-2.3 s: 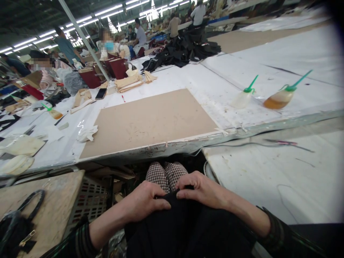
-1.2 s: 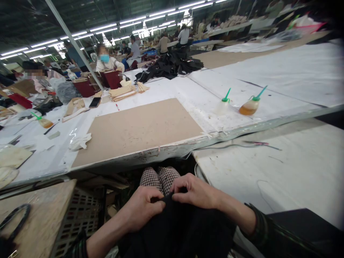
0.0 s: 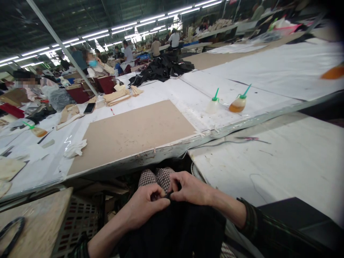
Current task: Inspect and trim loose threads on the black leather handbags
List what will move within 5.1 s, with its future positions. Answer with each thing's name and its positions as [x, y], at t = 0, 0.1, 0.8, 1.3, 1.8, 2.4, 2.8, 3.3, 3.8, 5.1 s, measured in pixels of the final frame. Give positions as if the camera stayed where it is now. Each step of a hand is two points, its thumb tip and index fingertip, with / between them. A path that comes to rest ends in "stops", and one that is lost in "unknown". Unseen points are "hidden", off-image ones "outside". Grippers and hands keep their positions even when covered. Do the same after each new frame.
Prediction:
black leather handbag: [175, 231] [172, 234] [166, 239] [167, 239] [170, 219] [171, 216] [170, 216] [169, 215] [170, 214] [167, 221]
left hand: [168, 203]/[165, 204] [173, 205]/[168, 198] [144, 211]/[147, 212] [141, 217]/[152, 197] [162, 194]/[157, 193] [161, 198]/[155, 200] [160, 195]/[154, 198] [161, 186]/[157, 191] [162, 184]/[157, 189] [151, 187]/[146, 193]
right hand: [176, 198]/[176, 194] [174, 199]/[175, 191] [199, 223]/[191, 190] [186, 225]/[181, 216] [190, 201]/[179, 193] [189, 198]/[180, 190] [189, 191]/[183, 197] [189, 192]/[187, 201] [190, 193]/[189, 202] [163, 188]/[161, 191]

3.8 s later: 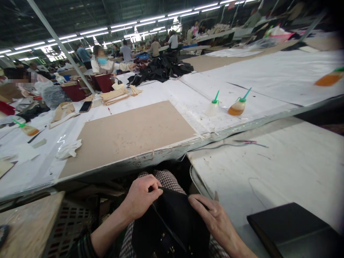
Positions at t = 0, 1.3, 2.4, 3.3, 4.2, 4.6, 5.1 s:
black leather handbag: [170, 224] [166, 231] [170, 237] [172, 243] [178, 246] outside outside
left hand: [161, 190]/[156, 196] [149, 194]/[144, 201] [149, 205]/[150, 209] [149, 205]/[152, 209] [154, 208]/[156, 201] [223, 246]/[213, 247] outside/[209, 253]
right hand: [191, 200]/[189, 209] [162, 194]/[160, 197] [160, 204]/[158, 208] [156, 204]/[166, 211] [220, 235]/[212, 238] outside/[214, 255] outside

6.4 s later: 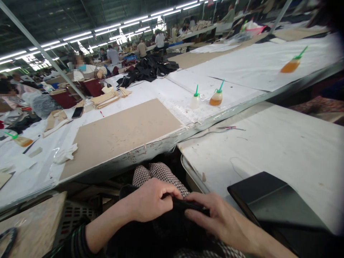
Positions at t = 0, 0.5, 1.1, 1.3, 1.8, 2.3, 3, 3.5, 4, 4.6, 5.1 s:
black leather handbag: [153, 232] [154, 230] [162, 219] [155, 191] [156, 197] [150, 213] [129, 228] [129, 210] [133, 207] [133, 213] [132, 215]
left hand: [171, 201]/[183, 206] [121, 166]/[118, 161] [70, 196]/[64, 193] [92, 200]/[97, 191] [121, 225]/[132, 221] [103, 253]/outside [103, 248]/outside [105, 226]/[111, 220] [114, 216]/[115, 213] [112, 210]/[118, 215] [116, 208]/[118, 216]
right hand: [187, 212]/[182, 212] [142, 201]/[127, 183] [131, 180]/[135, 177] [161, 143]/[163, 140] unknown

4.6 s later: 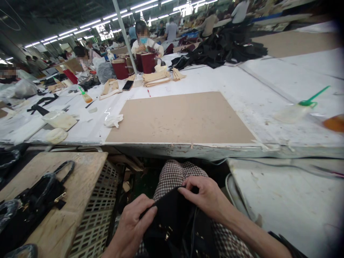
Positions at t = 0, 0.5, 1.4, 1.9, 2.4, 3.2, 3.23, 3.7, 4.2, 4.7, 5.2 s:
black leather handbag: [177, 225] [176, 228] [191, 222] [193, 225] [192, 227] [194, 223] [194, 223] [195, 221] [192, 221] [182, 237] outside
left hand: [155, 207]/[158, 214] [158, 206]/[158, 215] [180, 189]/[180, 197] [183, 194]/[180, 201] [180, 193]/[178, 200] [191, 195]/[194, 188] [191, 194]/[194, 188] [195, 190]/[193, 194] [196, 188]/[189, 195] [199, 197]/[196, 200] [176, 233]/[184, 228]
right hand: [182, 187]/[189, 195] [181, 186]/[190, 195] [193, 194]/[197, 198] [194, 199]/[201, 204] [203, 199]/[212, 211] [203, 192]/[204, 190] [203, 192]/[204, 190] [203, 188]/[205, 189] [205, 187]/[207, 188] outside/[209, 215] outside/[243, 237]

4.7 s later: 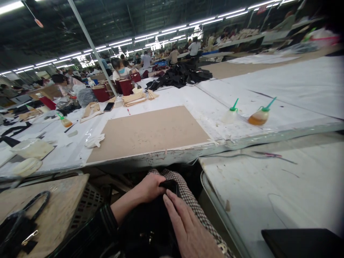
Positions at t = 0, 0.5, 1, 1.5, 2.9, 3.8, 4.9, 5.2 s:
black leather handbag: [153, 226] [180, 249] [179, 236] [183, 239] [183, 236] [180, 232] [182, 238] [178, 236]
left hand: [168, 191]/[166, 195] [147, 223]/[154, 218] [166, 209]/[171, 208] [176, 209]/[171, 209] [175, 213]/[170, 215] [172, 200]/[168, 205] [174, 201]/[169, 206] [170, 199]/[166, 202]
right hand: [166, 244]/[165, 197] [211, 242]/[194, 210] [202, 219]/[191, 208] [208, 227]/[199, 222] [207, 223]/[201, 224] [198, 213]/[202, 219] [185, 209]/[191, 218] [174, 205]/[179, 211]

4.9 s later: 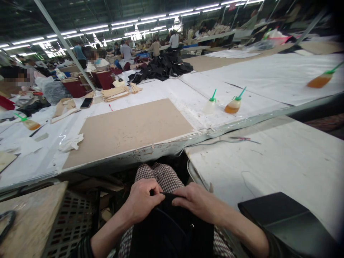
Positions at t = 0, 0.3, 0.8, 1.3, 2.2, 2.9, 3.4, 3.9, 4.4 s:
black leather handbag: [172, 229] [167, 228] [173, 227] [178, 226] [179, 227] [182, 219] [184, 217] [187, 213] [190, 219]
left hand: [162, 195]/[158, 200] [158, 193]/[154, 197] [153, 194]/[151, 199] [156, 194]/[155, 198] [152, 206]/[152, 188] [154, 196]/[157, 198] [158, 190]/[162, 193] [158, 186]/[154, 195] [156, 203]/[162, 182]
right hand: [173, 201]/[179, 208] [163, 198]/[168, 203] [170, 200]/[179, 208] [172, 198]/[179, 205] [164, 200]/[165, 205] [166, 192]/[165, 199] [166, 190]/[168, 197] [165, 187]/[170, 193] [162, 193]/[152, 188]

